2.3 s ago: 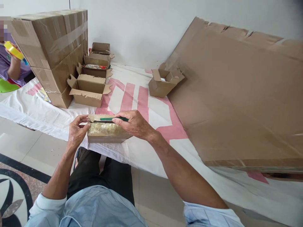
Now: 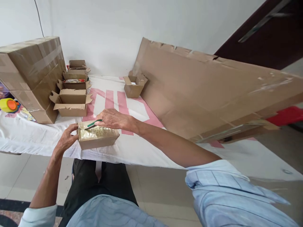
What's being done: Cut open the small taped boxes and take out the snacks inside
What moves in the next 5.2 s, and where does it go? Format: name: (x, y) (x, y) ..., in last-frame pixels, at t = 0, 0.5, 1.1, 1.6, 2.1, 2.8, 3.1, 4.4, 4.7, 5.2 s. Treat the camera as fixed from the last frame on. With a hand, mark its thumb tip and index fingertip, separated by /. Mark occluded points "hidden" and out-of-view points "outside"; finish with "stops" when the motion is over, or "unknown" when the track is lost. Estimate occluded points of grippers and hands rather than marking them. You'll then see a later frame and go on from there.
green utility knife: (94, 124) (114, 130) (134, 135) (137, 138) stops
small cardboard box with yellowish tape: (98, 136) (98, 133) (99, 131) (97, 131) (98, 133) (98, 130) (97, 129) (97, 126) (98, 129) (98, 130)
left hand: (82, 134)/(83, 129) (83, 132)/(83, 127) (82, 133)/(80, 120) (83, 133)/(83, 120) (85, 131)/(85, 121) (85, 129)/(84, 119) (87, 128)/(85, 119) (90, 127)/(85, 116) (88, 128)/(85, 118) (87, 131)/(85, 120)

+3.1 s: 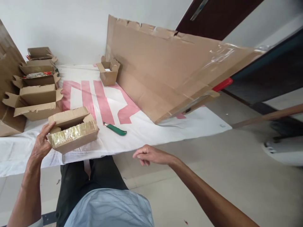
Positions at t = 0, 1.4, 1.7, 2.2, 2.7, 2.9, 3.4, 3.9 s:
small cardboard box with yellowish tape: (73, 132) (71, 129) (73, 132) (74, 133) (74, 135) (74, 134) (76, 138) (76, 139)
left hand: (60, 134)/(57, 123) (63, 133)/(57, 120) (61, 135)/(57, 123) (60, 137)/(58, 124) (63, 144)/(57, 124) (64, 153)/(56, 125) (68, 158)/(56, 129) (67, 156)/(54, 129)
right hand: (135, 158)/(134, 160) (144, 144)/(143, 145) (114, 120)/(111, 119) (89, 134)/(86, 130) (90, 143)/(90, 143) (89, 139)/(89, 139) (86, 147)/(88, 145) (81, 140)/(80, 139)

